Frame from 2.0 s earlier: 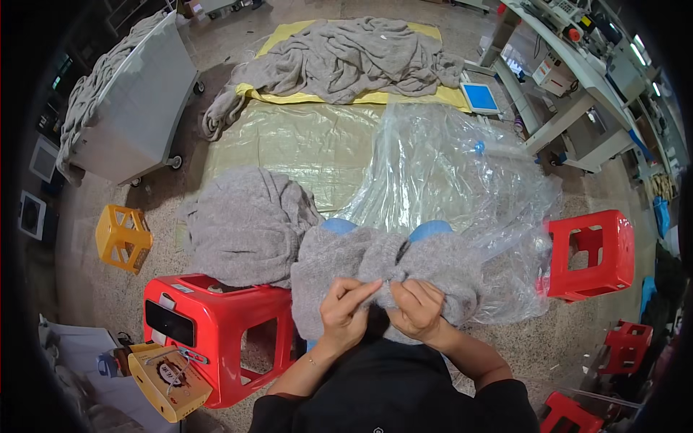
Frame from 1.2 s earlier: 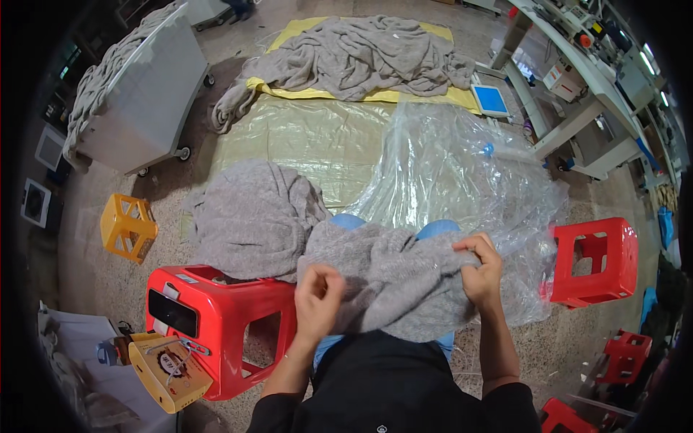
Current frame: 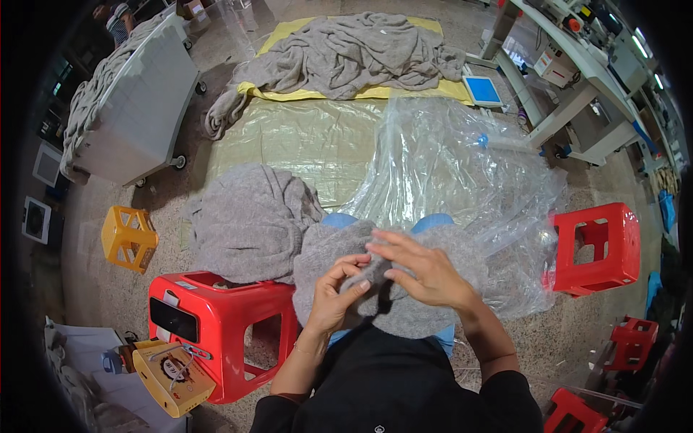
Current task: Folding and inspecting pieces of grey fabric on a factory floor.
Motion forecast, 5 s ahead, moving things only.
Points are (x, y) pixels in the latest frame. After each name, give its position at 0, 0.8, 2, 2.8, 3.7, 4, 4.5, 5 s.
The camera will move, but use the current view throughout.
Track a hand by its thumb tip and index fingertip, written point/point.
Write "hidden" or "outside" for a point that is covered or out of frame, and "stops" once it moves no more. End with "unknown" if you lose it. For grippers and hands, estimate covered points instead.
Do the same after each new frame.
grey knit garment: (388, 276) (385, 275) (374, 275) (372, 279) (385, 272) (384, 269) (345, 285) (325, 287)
left hand: (369, 284)/(365, 279) (375, 278)/(375, 270) (373, 265)/(371, 259) (364, 272)/(368, 262) (363, 270)/(365, 269) (364, 273)/(364, 267) (374, 284)/(379, 276) (371, 276)/(373, 270)
right hand: (392, 270)/(382, 257) (383, 255)/(385, 258) (380, 265)/(381, 262) (400, 276)/(395, 256) (394, 292)/(382, 282) (390, 287)/(379, 279) (402, 282)/(386, 269) (389, 279)/(382, 273)

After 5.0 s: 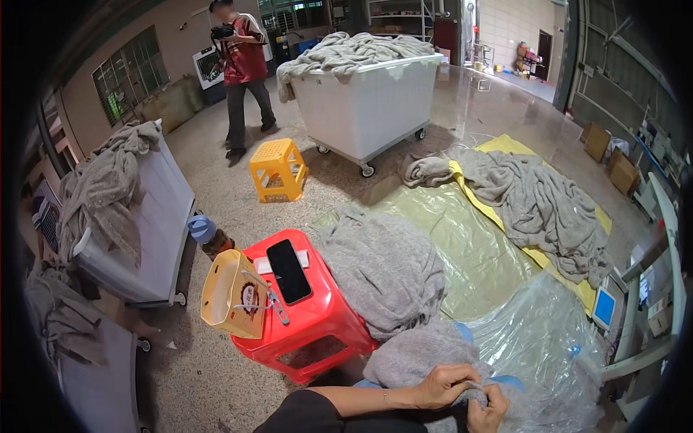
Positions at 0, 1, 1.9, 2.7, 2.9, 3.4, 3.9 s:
grey knit garment: (433, 366) (481, 384) (482, 394) (484, 392) (482, 391) (486, 396) outside
left hand: (470, 383)/(474, 380) (457, 383)/(464, 382) (453, 370)/(457, 366) (473, 385)/(479, 380) (473, 380)/(479, 377) (480, 377)/(489, 366) (455, 358)/(462, 349)
right hand: (476, 393)/(474, 386) (455, 403)/(469, 399) (491, 410)/(504, 398) (481, 402)/(487, 393) (484, 398)/(489, 392) (538, 400)/(544, 385) unknown

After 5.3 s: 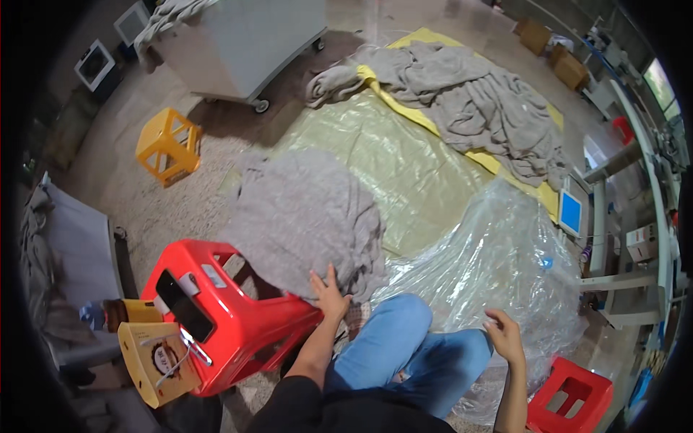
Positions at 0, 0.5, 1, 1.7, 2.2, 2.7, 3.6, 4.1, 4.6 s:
grey knit garment: (305, 222) (305, 225) (321, 269) (419, 389) (417, 375) (404, 376) (410, 387) (382, 376) (424, 394)
left hand: (346, 295)/(328, 267) (326, 272)/(325, 257) (287, 256)/(290, 236) (459, 312)/(475, 289) (368, 354)/(374, 337) (349, 350)/(352, 347) (420, 384)/(426, 378) (418, 368)/(420, 360) (422, 384)/(429, 376)
right hand: (488, 324)/(489, 312) (486, 357)/(490, 344) (397, 283)/(408, 251) (511, 396)/(504, 371) (457, 391)/(469, 386) (458, 385)/(463, 376) (430, 409)/(435, 403) (414, 404)/(415, 399) (426, 413)/(434, 413)

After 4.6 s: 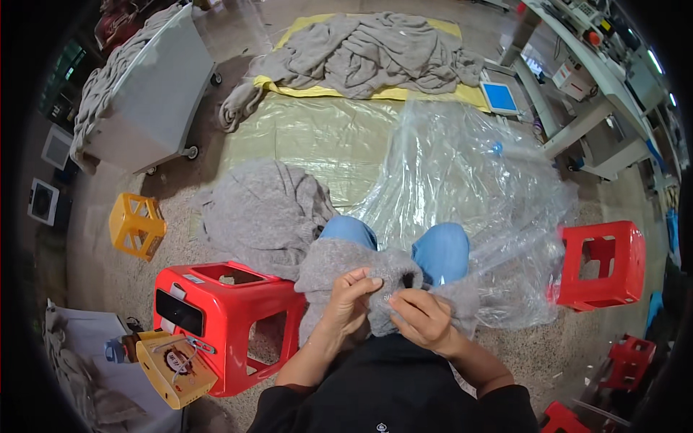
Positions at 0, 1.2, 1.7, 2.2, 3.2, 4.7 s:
grey knit garment: (379, 287) (337, 291) (341, 288) (364, 278) (381, 299) (371, 296)
left hand: (378, 281)/(381, 271) (383, 281)/(386, 273) (389, 283)/(391, 273) (372, 281)/(369, 277) (385, 280)/(383, 269) (374, 276)/(375, 270)
right hand: (398, 309)/(395, 299) (399, 290)/(390, 284) (407, 271)/(404, 263) (459, 255)/(456, 243) (395, 272)/(396, 276) (389, 278)/(393, 275)

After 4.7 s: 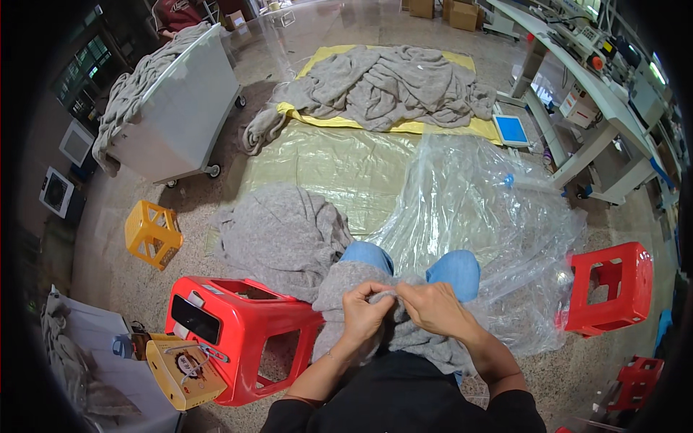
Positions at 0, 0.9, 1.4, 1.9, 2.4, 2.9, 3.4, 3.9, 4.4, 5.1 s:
grey knit garment: (388, 314) (409, 310) (405, 308) (402, 308) (399, 308) (398, 304) (396, 310) (396, 310) (396, 312) (413, 312)
left hand: (391, 296)/(393, 291) (369, 286)/(377, 282) (399, 297)/(400, 296) (398, 306)/(396, 298) (390, 311)/(392, 308) (399, 315)/(404, 305) (389, 302)/(391, 296) (393, 305)/(394, 298) (389, 307)/(390, 298) (353, 289)/(355, 283)
right hand: (406, 298)/(410, 294) (470, 293)/(465, 277) (421, 315)/(416, 309) (415, 312)/(412, 305) (412, 326)/(414, 317) (421, 307)/(418, 298) (418, 300)/(417, 285) (402, 295)/(405, 294) (401, 311)/(403, 304) (467, 291)/(461, 272)

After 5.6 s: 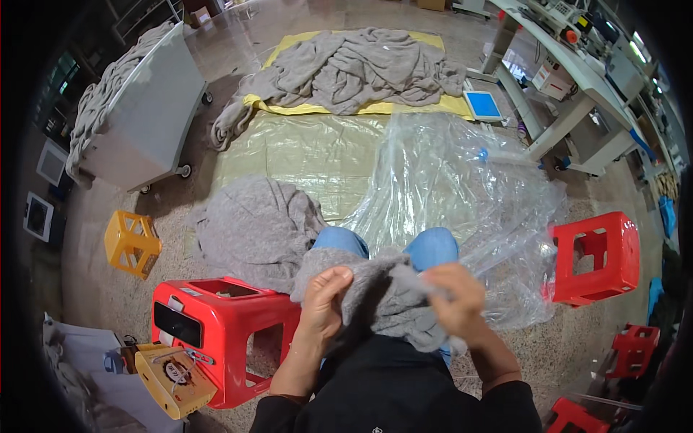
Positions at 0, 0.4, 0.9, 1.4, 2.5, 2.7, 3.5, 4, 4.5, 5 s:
left hand: (347, 276)/(350, 274) (363, 283)/(365, 279) (367, 294)/(364, 287) (360, 303)/(363, 301) (366, 288)/(367, 281) (366, 299)/(366, 286) (352, 281)/(349, 272) (332, 277)/(335, 270) (340, 274)/(344, 274) (368, 289)/(367, 285)
right hand: (435, 289)/(430, 277) (387, 299)/(380, 290) (391, 294)/(377, 274) (379, 309)/(384, 299) (389, 283)/(386, 272) (373, 282)/(375, 278) (366, 286)/(371, 283) (416, 286)/(415, 263) (447, 273)/(447, 263) (385, 300)/(379, 289)

